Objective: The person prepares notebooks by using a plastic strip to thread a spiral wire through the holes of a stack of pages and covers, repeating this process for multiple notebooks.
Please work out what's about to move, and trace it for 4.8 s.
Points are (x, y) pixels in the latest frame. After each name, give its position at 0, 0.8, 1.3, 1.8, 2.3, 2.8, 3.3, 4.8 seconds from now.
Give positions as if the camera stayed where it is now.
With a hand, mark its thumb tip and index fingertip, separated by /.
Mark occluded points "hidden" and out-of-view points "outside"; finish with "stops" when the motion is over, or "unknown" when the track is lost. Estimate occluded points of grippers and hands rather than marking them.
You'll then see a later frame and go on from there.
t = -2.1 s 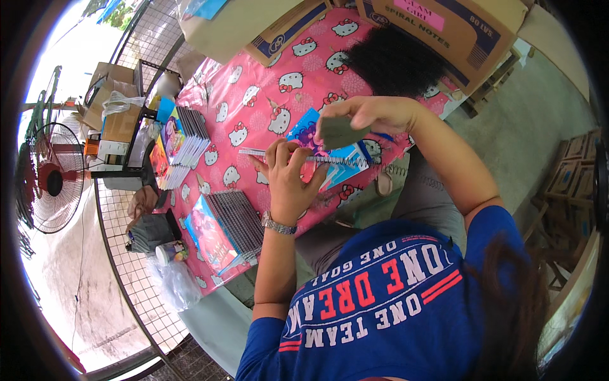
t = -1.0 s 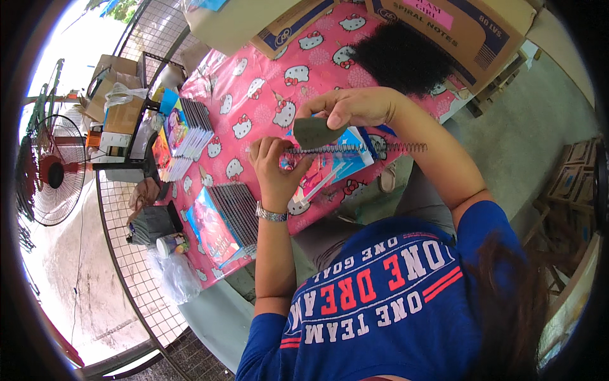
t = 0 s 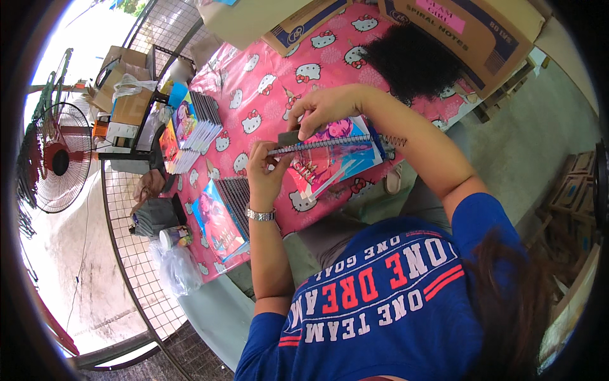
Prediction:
dark green rubber pad: (289, 138) (367, 67) (432, 70) stops
blue-handled cutting pliers: (379, 139) (379, 139) (377, 134) (323, 182) (371, 135) (384, 134) stops
Glam Girl notebook: (320, 149) (323, 147) (322, 127) (326, 125) (223, 185) (219, 216) stops
Glam Girl notebook: (322, 163) (322, 163) (322, 163) (322, 163) (322, 163) (322, 163) (322, 163) (311, 151)
black spiral coil: (338, 142) (323, 131) (310, 107) (318, 115) (226, 175) (232, 211) stops
left hand: (292, 156)/(280, 147) (286, 153)/(279, 147) (277, 157)/(278, 152) (296, 164)/(290, 154) (198, 198)/(191, 190) (212, 195)/(203, 185) (210, 216)/(201, 208) (315, 146)/(314, 134)
right hand: (301, 133)/(292, 136) (366, 86)/(366, 71) (383, 146)/(382, 119) (339, 196)/(320, 161) (375, 155)/(363, 125) (380, 95)/(386, 90) (391, 80)/(392, 73) (371, 139)/(362, 112)

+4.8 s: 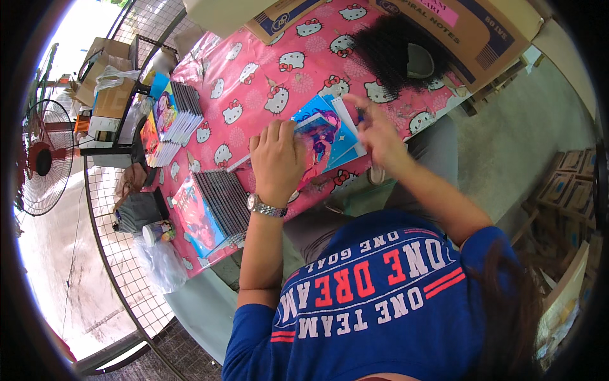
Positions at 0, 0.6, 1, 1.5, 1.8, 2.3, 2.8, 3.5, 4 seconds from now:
dark green rubber pad: (420, 61) (420, 61) (420, 61) (420, 61) (389, 70) (329, 124) (331, 127) (299, 136) (285, 125)
black spiral coil: (369, 133) (360, 132) (357, 132) (377, 133) (371, 148) (365, 150) (361, 151) (342, 145) (327, 144)
left hand: (297, 137)/(296, 124) (311, 139)/(310, 131) (314, 140)/(313, 127) (320, 143)/(317, 131) (309, 145)/(296, 135) (317, 153)/(304, 138) (317, 153)/(299, 137) (304, 151)/(283, 139) (285, 151)/(265, 139)
right hand: (355, 129)/(346, 102) (339, 127)/(322, 120) (337, 134)/(323, 117) (370, 86)/(365, 69) (392, 82)/(384, 68) (339, 136)/(324, 127) (329, 140)/(311, 133) (315, 136)/(293, 135) (287, 134)/(278, 132)

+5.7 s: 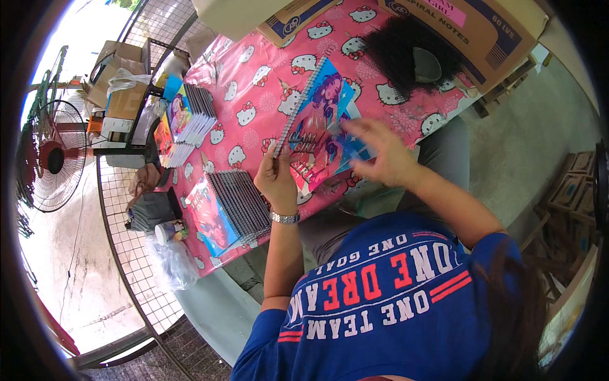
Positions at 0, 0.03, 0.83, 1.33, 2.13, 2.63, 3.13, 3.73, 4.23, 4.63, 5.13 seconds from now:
dark green rubber pad: (426, 65) (426, 65) (426, 65) (426, 65) (426, 65) (426, 65) (426, 65) (426, 65) (395, 80) (345, 138) (335, 130)
blue-handled cutting pliers: (352, 149) (327, 163) (356, 118) (377, 129) stops
Glam Girl notebook: (315, 116) (315, 114) (194, 197) (209, 216) stops
Glam Girl notebook: (325, 160) (325, 160) (325, 160) (325, 160) (316, 130) (295, 146) (301, 140) (302, 144) (302, 148) (306, 146) (304, 143)
black spiral coil: (299, 105) (302, 104) (169, 209) (224, 207) stops
black spiral coil: hidden hidden hidden hidden (387, 82) (373, 155) (373, 134) (371, 143) (385, 131) (380, 154) (374, 153)
left hand: (284, 150)/(279, 141) (285, 151)/(279, 141) (192, 238)/(187, 233) (208, 249)/(203, 247) (295, 118)/(290, 114) (317, 140)/(316, 126) (325, 142)/(322, 134) (334, 145)/(331, 134) (320, 147)/(305, 140) (332, 156)/(317, 144) (329, 155)/(313, 138)
right hand: (357, 162)/(350, 125) (348, 174)/(335, 137) (378, 124)/(375, 104) (388, 75)/(390, 69) (391, 87)/(384, 77) (338, 154)/(334, 120) (359, 128)/(347, 120) (351, 142)/(342, 122) (401, 96)/(388, 75) (358, 136)/(334, 134) (349, 140)/(330, 128)

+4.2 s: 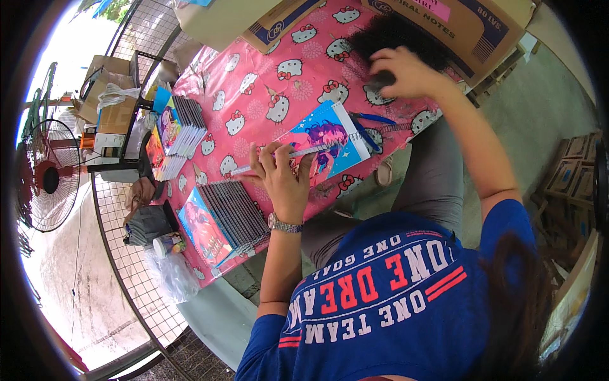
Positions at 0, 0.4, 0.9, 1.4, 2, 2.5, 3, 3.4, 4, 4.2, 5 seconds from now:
dark green rubber pad: (381, 80) (332, 144) (321, 136) (312, 135) (307, 134) (312, 135) (281, 137) (285, 137) (399, 60) stops
blue-handled cutting pliers: (366, 126) (366, 126) (366, 126) (366, 126) (366, 126) (366, 126) (366, 126) (366, 126) (366, 126) (358, 130) (283, 177)
Glam Girl notebook: (287, 158) (293, 155) (293, 152) (293, 151) (297, 151) (305, 151) (312, 152) (316, 150) (296, 127) (293, 125) (293, 122)
black spiral coil: (373, 132) (368, 158) (362, 157) (354, 153) (345, 150) (344, 149) (327, 145) (329, 142) (284, 116) (278, 109) (282, 113)
left hand: (309, 154)/(293, 147) (321, 162)/(305, 151) (318, 161)/(301, 145) (317, 158)/(297, 144) (308, 156)/(288, 147) (306, 154)/(286, 144) (286, 155)/(270, 146) (284, 154)/(272, 146) (263, 162)/(257, 154) stops
right hand: (388, 95)/(374, 76) (345, 141)/(321, 139) (336, 145)/(317, 134) (331, 142)/(308, 135) (325, 146)/(305, 139) (316, 142)/(300, 134) (293, 135)/(282, 134) (288, 133)/(283, 137) (389, 69)/(392, 46) (373, 136)/(370, 109) (303, 199)/(293, 176)

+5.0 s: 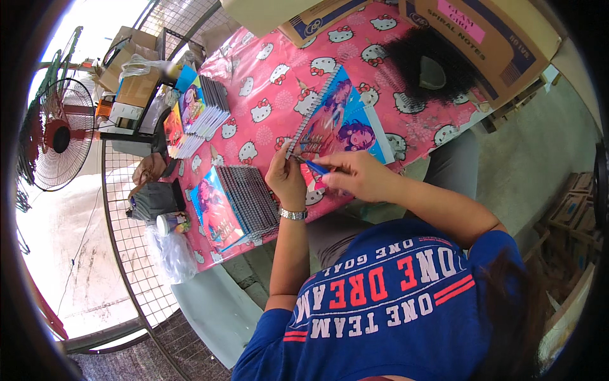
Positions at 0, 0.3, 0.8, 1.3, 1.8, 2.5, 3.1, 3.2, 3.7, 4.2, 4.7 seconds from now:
dark green rubber pad: (432, 73) (432, 73) (432, 73) (432, 73) (432, 73) (432, 73) (432, 73) (432, 73) (432, 73) (432, 73) (382, 118)
blue-handled cutting pliers: (315, 167) (366, 136) (398, 132) stops
Glam Girl notebook: (326, 116) (267, 141) (220, 208) stops
Glam Girl notebook: (344, 145) (344, 145) (344, 145) (344, 145) (347, 143) (341, 141) (332, 135) (332, 135) (334, 131) (337, 131) (334, 142)
black spiral coil: (317, 106) (264, 127) (235, 203) stops
black spiral coil: hidden hidden hidden hidden (388, 67) (397, 160) (388, 135) (387, 135) (387, 131) (399, 141) (399, 147)
left hand: (289, 154)/(285, 142) (230, 172)/(224, 165) (202, 181)/(197, 170) (211, 207)/(200, 198) (334, 125)/(332, 113) (336, 142)/(335, 128) (338, 142)/(338, 133) (339, 142)/(338, 133) (351, 136)/(349, 125) (355, 140)/(354, 128) (344, 152)/(333, 144)
right hand: (327, 192)/(318, 169) (361, 156)/(356, 126) (386, 97)/(395, 98) (400, 84)/(400, 78) (385, 75)/(384, 66) (377, 155)/(376, 117) (371, 132)/(358, 122) (371, 132)/(357, 122) (375, 134)/(362, 122) (382, 111)/(374, 96) (392, 127)/(363, 116)

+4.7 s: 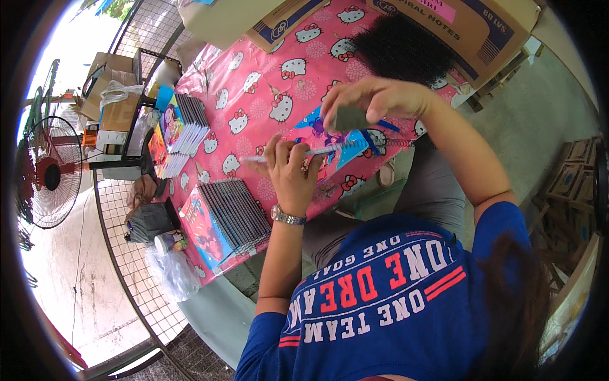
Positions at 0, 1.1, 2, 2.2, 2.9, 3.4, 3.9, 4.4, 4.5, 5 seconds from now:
dark green rubber pad: (348, 118) (326, 140) (307, 135) (300, 136) (290, 138) (408, 59) stops
blue-handled cutting pliers: (377, 131) (377, 131) (377, 131) (377, 131) (377, 131) (377, 131) (370, 125) (295, 177) (297, 176) (359, 123)
Glam Girl notebook: (293, 155) (300, 148) (306, 148) (308, 149) (314, 148) (308, 121) (301, 113) (305, 114) (305, 114) (181, 205)
black spiral coil: (376, 143) (364, 154) (343, 147) (338, 146) (326, 144) (295, 112) (293, 104) (297, 103) (298, 104) (150, 220)
left hand: (319, 156)/(306, 150) (318, 155)/(304, 142) (301, 153)/(284, 143) (296, 152)/(280, 142) (284, 154)/(275, 146) (269, 157)/(265, 150) (276, 156)/(270, 149) (280, 162)/(274, 151) (284, 162)/(276, 151) (180, 253)/(179, 247)
right hand: (363, 125)/(332, 117) (340, 144)/(317, 139) (326, 139)/(303, 133) (319, 138)/(297, 134) (303, 136)/(289, 137) (393, 71)/(394, 49) (374, 139)/(372, 112) (319, 182)/(298, 155) (319, 183)/(300, 157) (368, 126)/(367, 111)

